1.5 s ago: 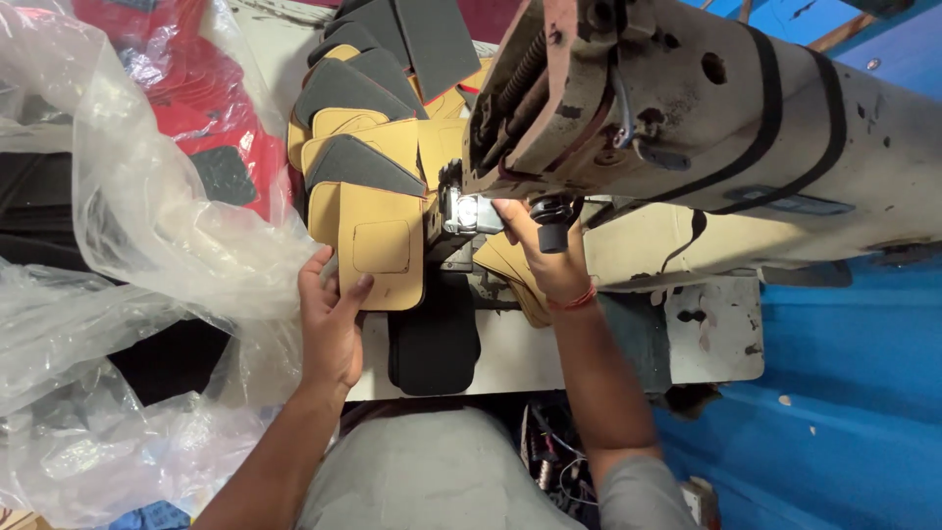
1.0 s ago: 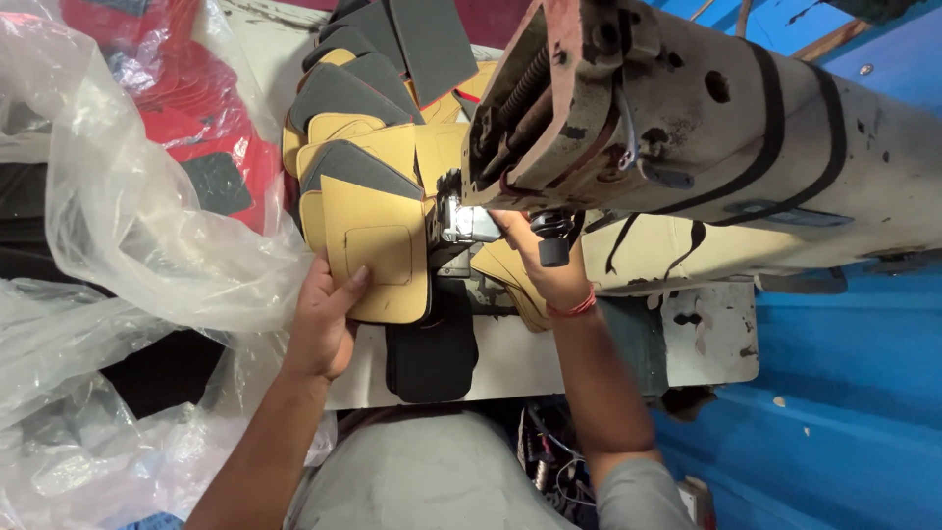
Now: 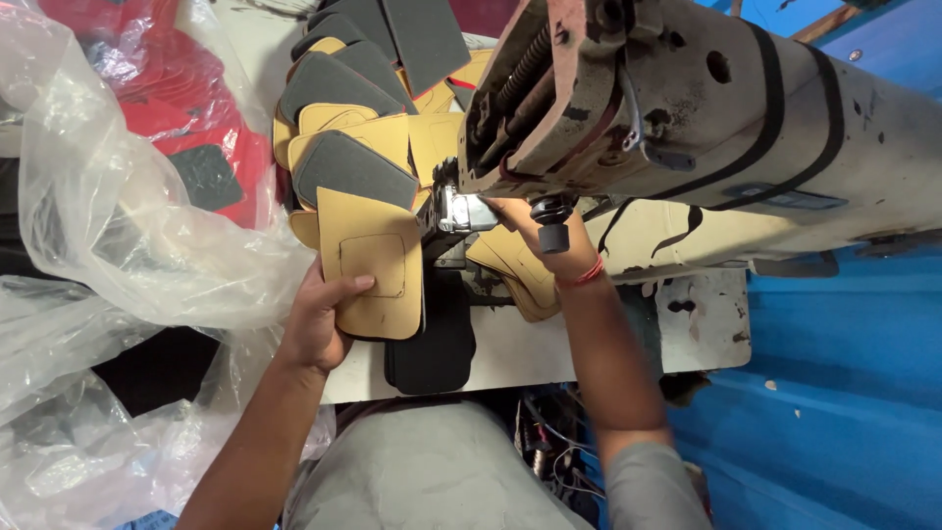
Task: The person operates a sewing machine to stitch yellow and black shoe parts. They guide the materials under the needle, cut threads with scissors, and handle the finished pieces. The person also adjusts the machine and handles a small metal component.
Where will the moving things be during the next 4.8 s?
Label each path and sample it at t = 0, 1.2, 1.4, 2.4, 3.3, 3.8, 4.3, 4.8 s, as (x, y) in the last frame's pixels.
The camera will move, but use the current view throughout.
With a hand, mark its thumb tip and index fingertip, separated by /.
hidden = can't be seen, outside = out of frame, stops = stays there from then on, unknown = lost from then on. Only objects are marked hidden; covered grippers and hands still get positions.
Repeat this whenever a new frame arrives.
yellow and black shoe part: (371, 264) (391, 252) (392, 259) (392, 265) (390, 249) (390, 244) (390, 236) (394, 229)
left hand: (365, 279)/(367, 228) (381, 209)/(401, 170) (388, 224)/(399, 166) (400, 240)/(380, 192) (397, 223)/(379, 183) (397, 214)/(376, 171) (382, 229)/(347, 178) (387, 237)/(392, 203)
right hand: (496, 193)/(490, 190) (447, 299)/(443, 307) (450, 310)/(446, 318) (436, 328)/(432, 333) (725, 273)/(757, 263) (643, 286)/(656, 268) (480, 251)/(484, 233) (569, 326)/(581, 311)

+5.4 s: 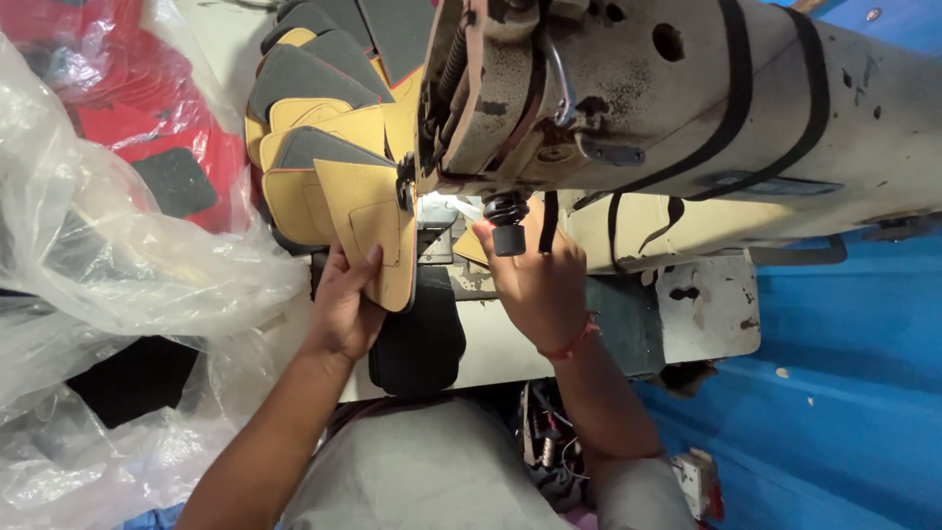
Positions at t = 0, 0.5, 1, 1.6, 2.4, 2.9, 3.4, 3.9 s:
red thread snips: (483, 218) (512, 248) (535, 271) (531, 298) stops
left hand: (376, 252)/(372, 216) (370, 261)/(350, 218) (363, 266)/(356, 225) (331, 234)/(363, 209) (338, 243)/(360, 210) (346, 259)/(346, 220) (356, 286)/(363, 255) (357, 275)/(368, 254)
right hand: (485, 231)/(505, 238) (442, 224)/(463, 206) (513, 259)/(528, 250) (413, 253)/(435, 235) (430, 255)/(452, 240) (438, 289)/(431, 288) (418, 310)/(407, 319) (421, 301)/(407, 307)

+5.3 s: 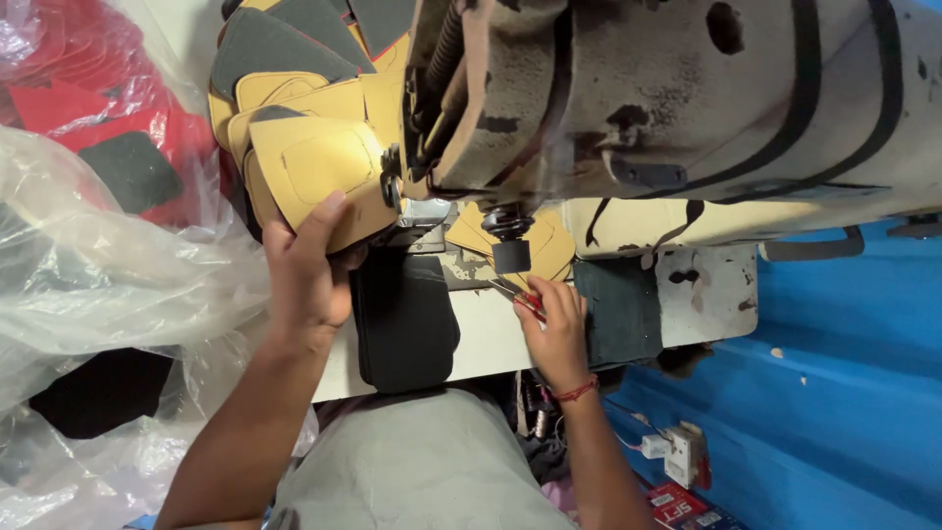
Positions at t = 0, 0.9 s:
yellow and black shoe part: (324, 177) (306, 213)
red thread snips: (525, 300) (642, 286)
left hand: (339, 201)/(331, 186) (352, 251)/(343, 219)
right hand: (520, 306)/(527, 285) (627, 290)/(640, 282)

